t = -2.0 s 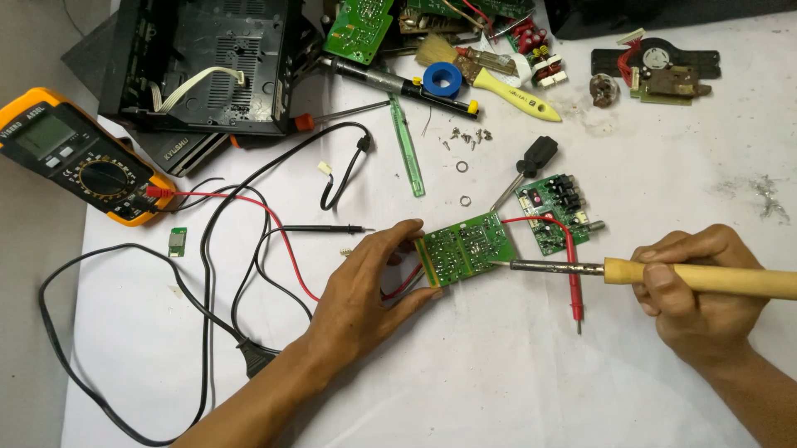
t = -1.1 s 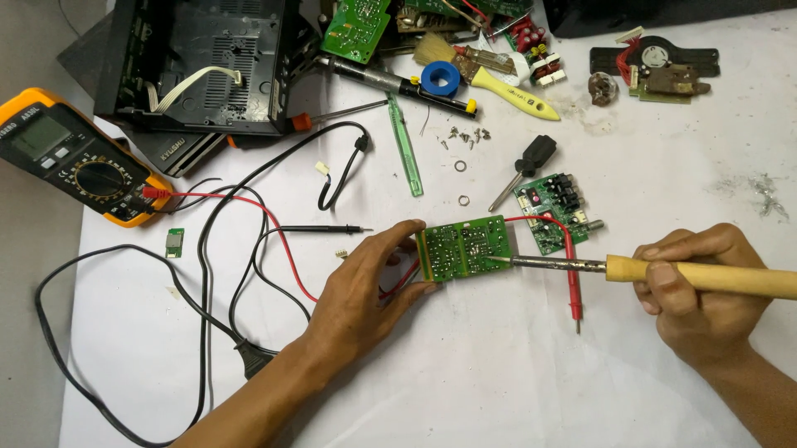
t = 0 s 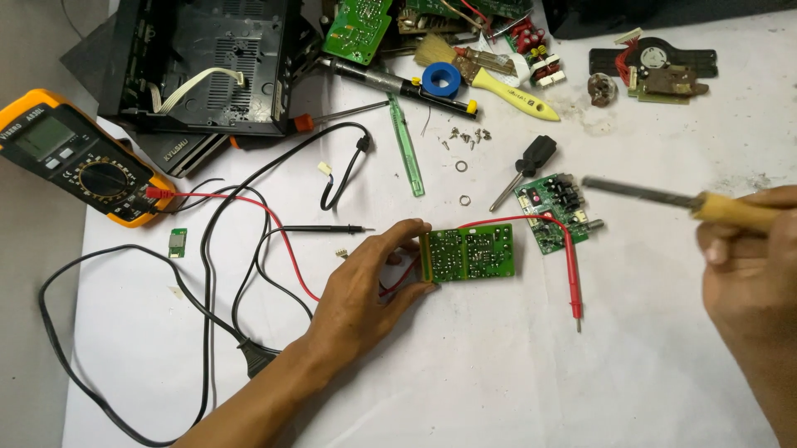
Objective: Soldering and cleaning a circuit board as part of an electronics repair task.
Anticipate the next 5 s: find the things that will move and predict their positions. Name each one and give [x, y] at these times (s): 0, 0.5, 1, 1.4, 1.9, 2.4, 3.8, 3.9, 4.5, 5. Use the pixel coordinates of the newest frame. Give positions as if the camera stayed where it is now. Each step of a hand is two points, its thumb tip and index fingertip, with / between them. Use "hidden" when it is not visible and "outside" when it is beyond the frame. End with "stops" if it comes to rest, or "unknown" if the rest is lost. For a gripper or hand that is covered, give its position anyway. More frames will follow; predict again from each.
soldering iron with wooden handle: [729, 210] [739, 185] [753, 154] [657, 216] [658, 217] [663, 218] [659, 230] [659, 231] [660, 239] [662, 237]

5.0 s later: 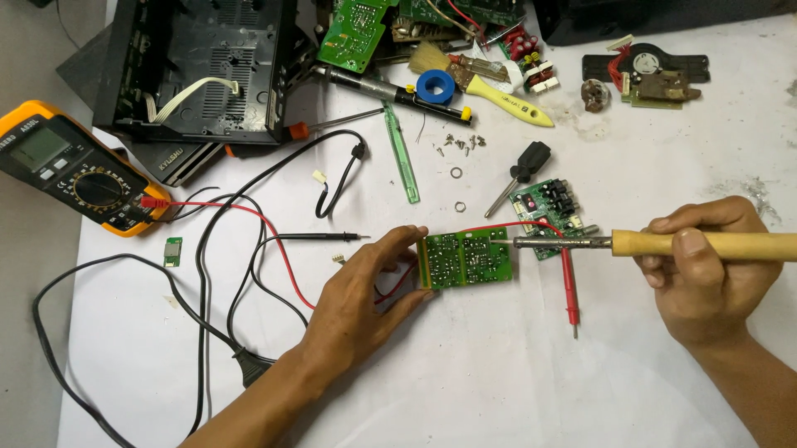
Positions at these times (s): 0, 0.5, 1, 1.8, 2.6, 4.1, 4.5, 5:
soldering iron with wooden handle: [654, 244] [654, 244] [655, 244] [661, 234] [664, 231] [653, 226] [652, 241] [648, 234]
left hand: [430, 295]/[419, 234] [432, 296]/[418, 234] [432, 295]/[416, 233] [431, 295]/[416, 233] [425, 290]/[408, 235] outside [235, 276]/[222, 274] [214, 390]/[171, 395]
right hand: [685, 227]/[674, 229] [685, 226]/[672, 229] [684, 226]/[673, 229] [692, 217]/[679, 222] [692, 213]/[679, 217] [692, 212]/[681, 215] [680, 222]/[667, 227] [678, 219]/[666, 222]

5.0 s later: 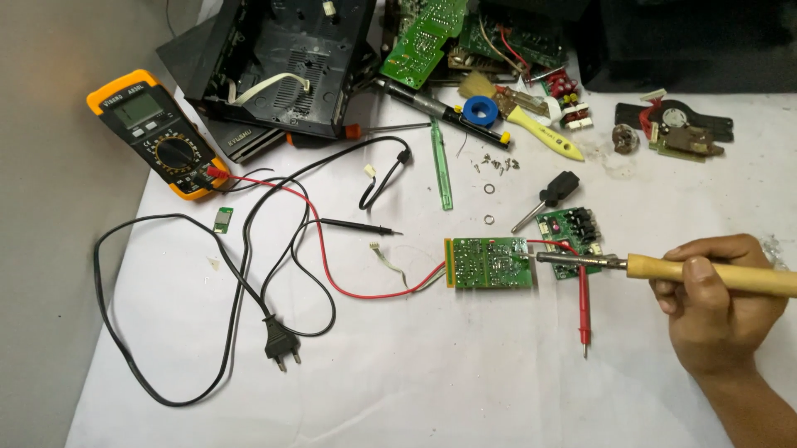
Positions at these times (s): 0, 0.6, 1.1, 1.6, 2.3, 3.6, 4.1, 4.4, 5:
soldering iron with wooden handle: [665, 269] [672, 283] [655, 275] [647, 278] [645, 271] [638, 249] stops
left hand: [271, 329]/[240, 324] [422, 411]/[383, 392] [468, 304]/[449, 235] [462, 295]/[448, 237] [460, 294]/[448, 231] [463, 307]/[428, 230] [461, 301]/[427, 230] stops
right hand: [695, 257]/[683, 261] [704, 270]/[689, 270] [683, 266]/[675, 267] [669, 269]/[662, 269] [674, 262]/[659, 264] [678, 223]/[649, 253] stops

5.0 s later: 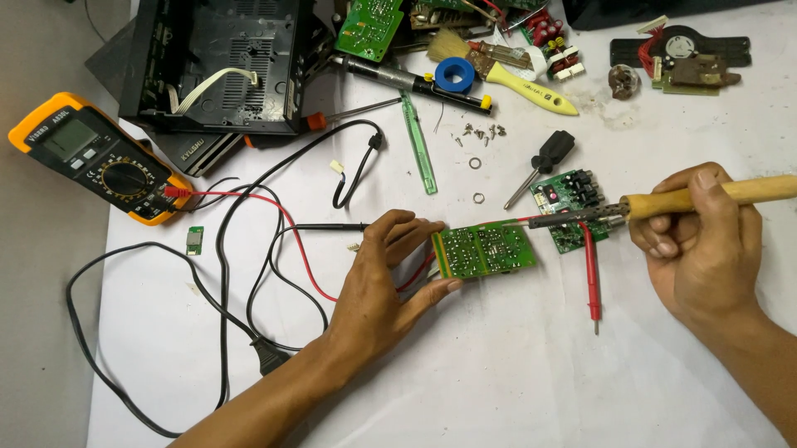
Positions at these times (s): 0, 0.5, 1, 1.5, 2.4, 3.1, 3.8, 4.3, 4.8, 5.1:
soldering iron with wooden handle: [653, 204] [651, 239] [646, 252] [651, 258] [643, 265] [636, 284] [644, 273] stops
left hand: [458, 288]/[411, 220] [462, 295]/[420, 221] [461, 294]/[424, 223] [462, 293]/[430, 230] stops
right hand: [698, 171]/[667, 203] [684, 217]/[670, 226] [673, 254]/[660, 236] [671, 266]/[662, 243] [662, 267]/[653, 254] [659, 282]/[649, 272] [667, 266]/[655, 263] stops

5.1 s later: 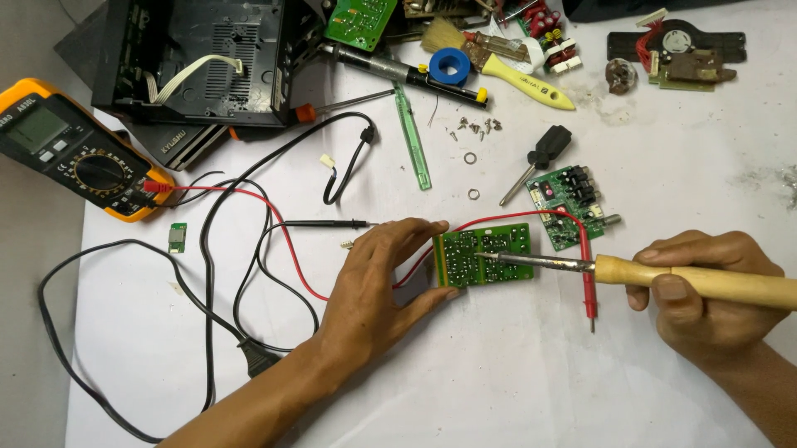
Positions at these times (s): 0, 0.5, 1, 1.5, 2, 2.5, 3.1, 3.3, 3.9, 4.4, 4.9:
soldering iron with wooden handle: [638, 274] [638, 272] [637, 272] [634, 268] [632, 269] [630, 269] [629, 268] [629, 268] [644, 258] [660, 233] [660, 233]
right hand: [660, 266]/[647, 260] [662, 266]/[647, 261] [660, 267]/[645, 260] [655, 263]/[641, 257] [650, 265]/[638, 256] [648, 270]/[638, 258] [647, 265]/[636, 256] [646, 264]/[636, 256] [676, 254]/[661, 246] [709, 215]/[687, 224] [709, 213]/[686, 223]

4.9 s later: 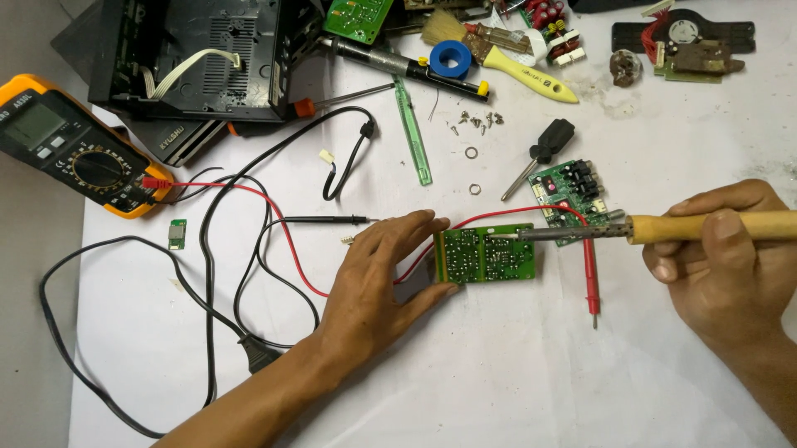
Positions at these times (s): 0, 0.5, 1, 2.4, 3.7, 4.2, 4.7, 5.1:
soldering iron with wooden handle: [665, 229] [659, 225] [647, 243] [629, 284] [690, 205] [683, 205] [690, 206] [708, 172]
green and brown circuit board with yellow transformer: [486, 254] [484, 247] [485, 248] [484, 248] [480, 253] [464, 240] [447, 213] [456, 227]
left hand: [457, 287]/[428, 217] [457, 286]/[427, 215] [456, 287]/[428, 216] [453, 285]/[429, 215] [452, 289]/[425, 222] [412, 252]/[415, 247] [404, 246]/[408, 238] [416, 257]/[412, 238]
right hand: [716, 208]/[691, 219] [703, 207]/[680, 213] [664, 244]/[664, 228] [648, 297]/[637, 269] [755, 213]/[724, 200] [756, 213]/[721, 195] [770, 217]/[732, 196] [783, 218]/[745, 168]

